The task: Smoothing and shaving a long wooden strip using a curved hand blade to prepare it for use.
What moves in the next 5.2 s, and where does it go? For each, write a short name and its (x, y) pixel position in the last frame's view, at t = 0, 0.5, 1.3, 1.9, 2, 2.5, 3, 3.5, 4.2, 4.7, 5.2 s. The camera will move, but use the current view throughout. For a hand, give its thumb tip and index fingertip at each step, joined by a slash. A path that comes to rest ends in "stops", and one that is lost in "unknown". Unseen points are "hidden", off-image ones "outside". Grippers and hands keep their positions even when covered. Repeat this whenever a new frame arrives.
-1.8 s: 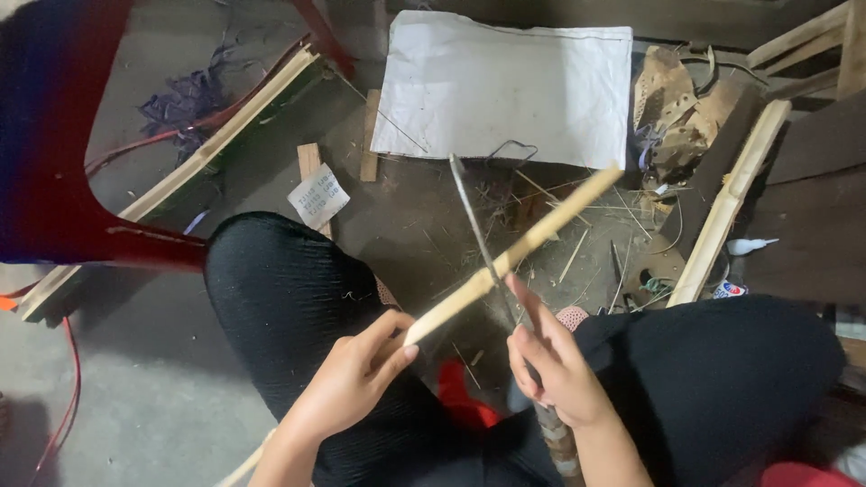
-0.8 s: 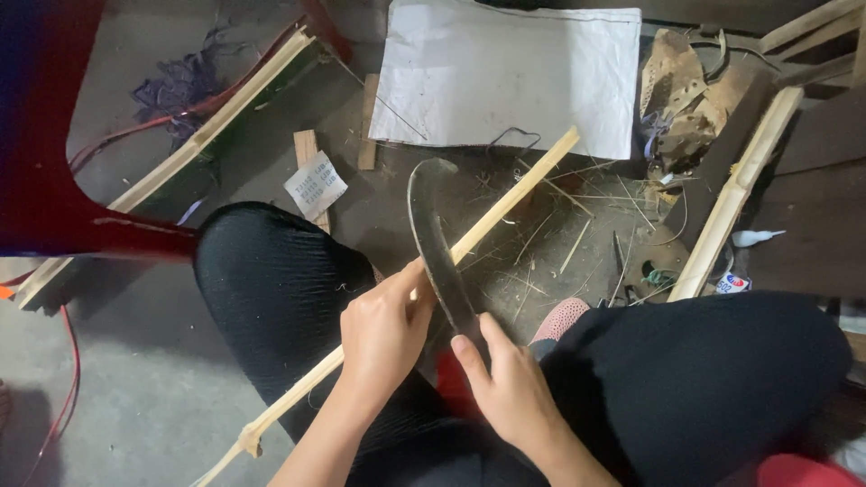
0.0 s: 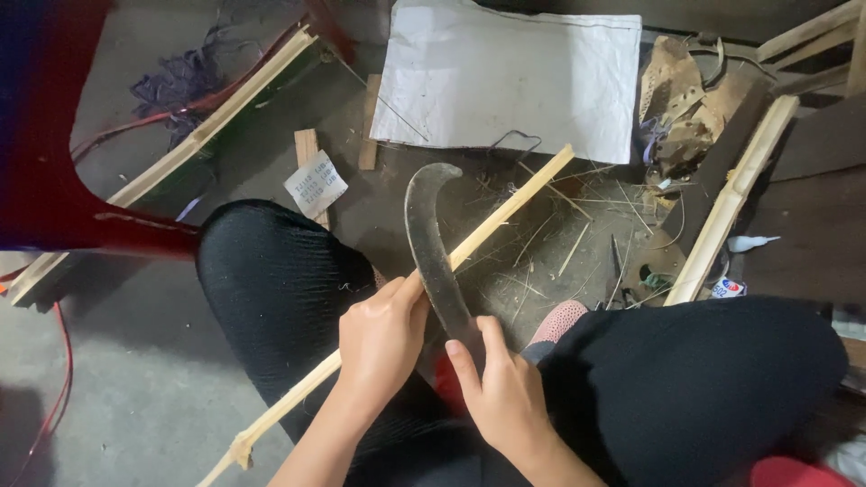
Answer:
long thin bamboo strip: (387, 317) (374, 323) (374, 317) (392, 318) (382, 315) (384, 321) (325, 321) (350, 309) (347, 318) (355, 319) (364, 317)
curved hand blade: (457, 318) (453, 322) (453, 326) (498, 291) (455, 322) (509, 294) (597, 296) (440, 332) (447, 331) (444, 332) (584, 293)
left hand: (420, 297)/(428, 267) (415, 303)/(427, 273) (413, 304)/(422, 279) (416, 317)/(422, 284) (411, 303)/(420, 275) (408, 322)/(414, 292) (321, 341)/(325, 305) (386, 293)/(400, 262) (397, 297)/(416, 257) (398, 308)/(411, 283) (369, 331)/(380, 297)
right hand: (456, 348)/(472, 323) (453, 351)/(471, 337) (456, 362)/(474, 352) (494, 310)/(504, 326) (457, 351)/(470, 344) (502, 312)/(510, 314) (597, 279)/(577, 309) (445, 370)/(456, 363) (448, 370)/(464, 364) (451, 374)/(470, 367) (579, 272)/(572, 298)

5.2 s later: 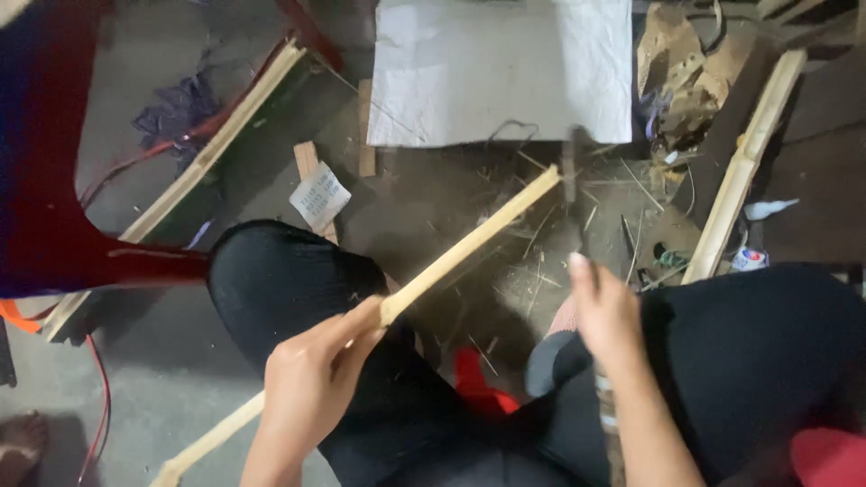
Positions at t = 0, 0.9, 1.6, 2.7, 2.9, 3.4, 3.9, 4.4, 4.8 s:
long thin bamboo strip: (363, 327) (390, 309) (386, 333) (400, 321) (399, 320) (399, 323) (390, 313) (381, 310) (370, 318)
curved hand blade: (587, 281) (456, 338) (455, 345) (449, 342) (448, 342) (443, 343) (444, 343) (483, 313) (501, 317)
left hand: (369, 341)/(377, 305) (403, 317)/(412, 294) (409, 332)/(419, 306) (403, 331)/(417, 311) (399, 333)/(413, 298) (394, 342)/(403, 299) (392, 325)/(398, 310) (400, 307)/(398, 285) (401, 313)/(404, 273)
right hand: (579, 261)/(576, 287) (465, 373)/(477, 364) (461, 376)/(480, 363) (453, 377)/(475, 359) (453, 377)/(473, 365) (449, 374)/(472, 367) (447, 376)/(470, 359) (483, 342)/(498, 324) (502, 346)/(512, 345)

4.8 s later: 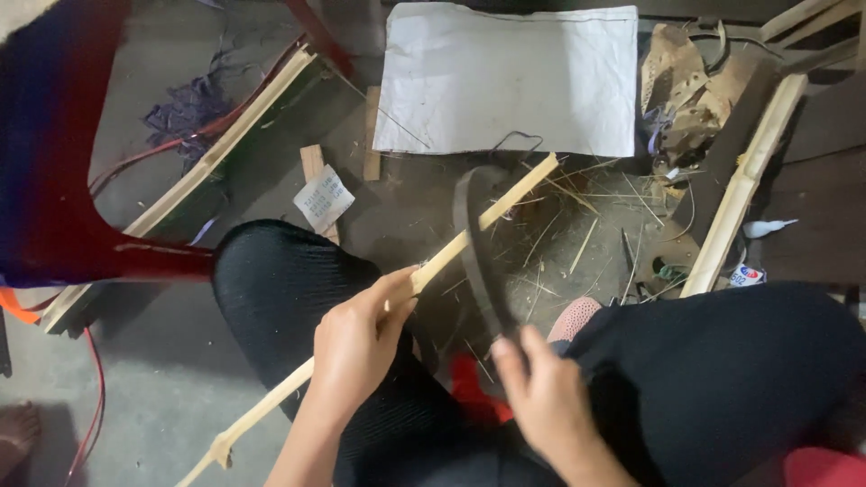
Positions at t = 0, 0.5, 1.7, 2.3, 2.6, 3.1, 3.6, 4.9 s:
long thin bamboo strip: (372, 318) (284, 295) (419, 309) (414, 313) (413, 318) (397, 325) (392, 340) (353, 345)
curved hand blade: (501, 322) (587, 294) (446, 360) (447, 351) (447, 357) (442, 360) (451, 352) (460, 365)
left hand: (403, 314)/(407, 275) (278, 316)/(295, 289) (421, 309)/(449, 318) (417, 313)/(429, 329) (408, 327)/(424, 334) (390, 332)/(406, 321) (397, 348)/(404, 343) (367, 335)/(379, 355)
right hand: (501, 351)/(510, 350) (592, 284)/(559, 299) (443, 377)/(467, 321) (435, 373)/(456, 327) (436, 377)/(457, 337) (434, 383)/(452, 349) (437, 376)/(463, 349) (456, 391)/(460, 364)

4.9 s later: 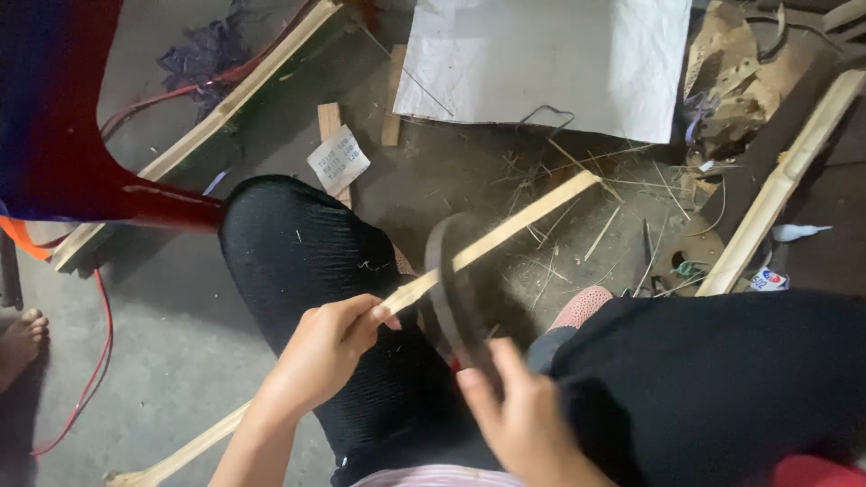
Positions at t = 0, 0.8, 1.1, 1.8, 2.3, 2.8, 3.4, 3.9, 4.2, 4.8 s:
long thin bamboo strip: (365, 322) (356, 350) (327, 348) (384, 276) (410, 297) (381, 327) (396, 300) (377, 288) (379, 300) (377, 309)
curved hand blade: (474, 352) (517, 319) (611, 306) (608, 315) (493, 363) (467, 341) (479, 338) (474, 321) (476, 326) (464, 336)
left hand: (380, 313)/(391, 334) (357, 345)/(354, 386) (310, 352)/(310, 398) (384, 293)/(379, 280) (420, 293)/(427, 304) (412, 305)/(422, 307) (422, 269)/(431, 289) (418, 254)/(420, 258) (424, 261)/(429, 271) (414, 285)/(423, 277)
right hand: (467, 378)/(473, 350) (501, 327)/(532, 313) (600, 277)/(593, 292) (614, 312)/(583, 322) (486, 386)/(491, 356) (456, 362)/(476, 342) (458, 356)/(472, 336) (452, 332)/(474, 310) (464, 331)/(475, 321) (449, 348)/(460, 338)

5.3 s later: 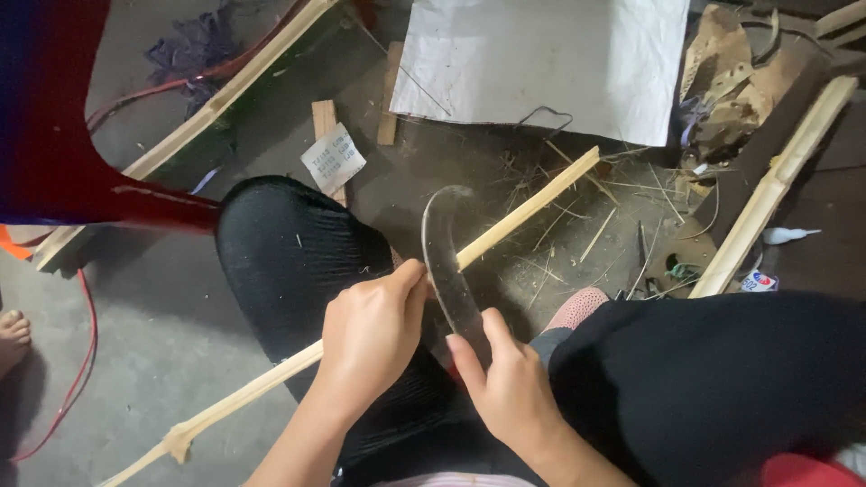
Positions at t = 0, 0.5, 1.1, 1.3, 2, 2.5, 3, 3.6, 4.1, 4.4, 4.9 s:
long thin bamboo strip: (363, 325) (362, 332) (368, 323) (366, 321) (365, 334) (379, 327) (357, 331) (365, 297) (380, 317) (384, 322) (387, 321)
curved hand blade: (468, 330) (502, 302) (473, 331) (466, 338) (482, 335) (461, 349) (516, 304) (544, 311) (499, 315) (496, 319) (469, 348)
left hand: (417, 288)/(418, 286) (422, 296)/(429, 299) (419, 294)/(425, 301) (416, 299)/(425, 304) (412, 317)/(424, 316) (412, 318)/(429, 304) (391, 319)/(396, 329) (381, 281)/(390, 290) (417, 294)/(420, 313) (423, 290)/(422, 317) (418, 306)/(437, 290)
right hand: (458, 346)/(474, 326) (489, 311)/(500, 305) (461, 349)/(481, 328) (461, 361)/(485, 327) (471, 352)/(494, 323) (452, 377)/(479, 342) (504, 309)/(518, 329) (544, 318)/(532, 326) (489, 323)/(499, 314) (485, 333)/(500, 321) (459, 368)/(475, 352)

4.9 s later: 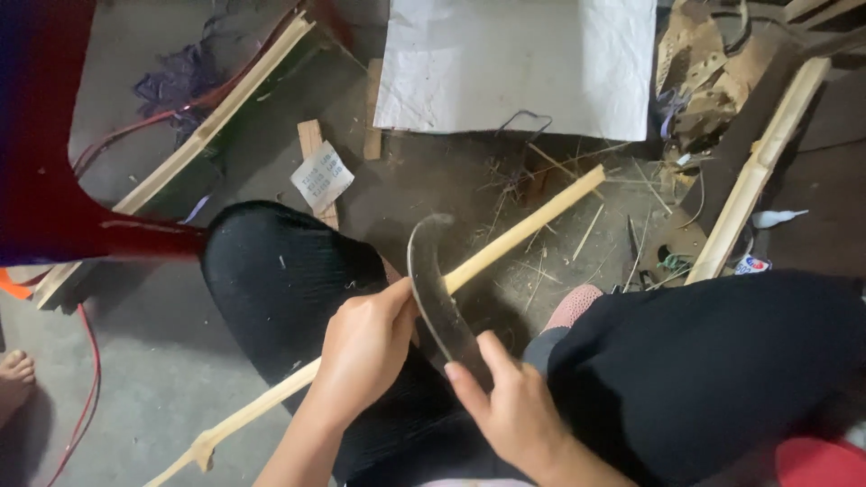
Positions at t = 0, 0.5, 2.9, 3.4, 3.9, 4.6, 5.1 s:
long thin bamboo strip: (379, 330) (368, 339) (392, 265) (313, 260) (380, 281) (398, 281) (390, 297)
curved hand blade: (463, 352) (515, 310) hidden (542, 295) (504, 343) (465, 352) (454, 361)
left hand: (408, 313)/(426, 297) (407, 320)/(407, 333) (397, 285)/(387, 243) (316, 289)/(321, 252) (391, 271)/(392, 257) (395, 307)/(416, 278) (395, 310)/(409, 305)
right hand: (454, 372)/(469, 356) (504, 317)/(511, 317) unknown

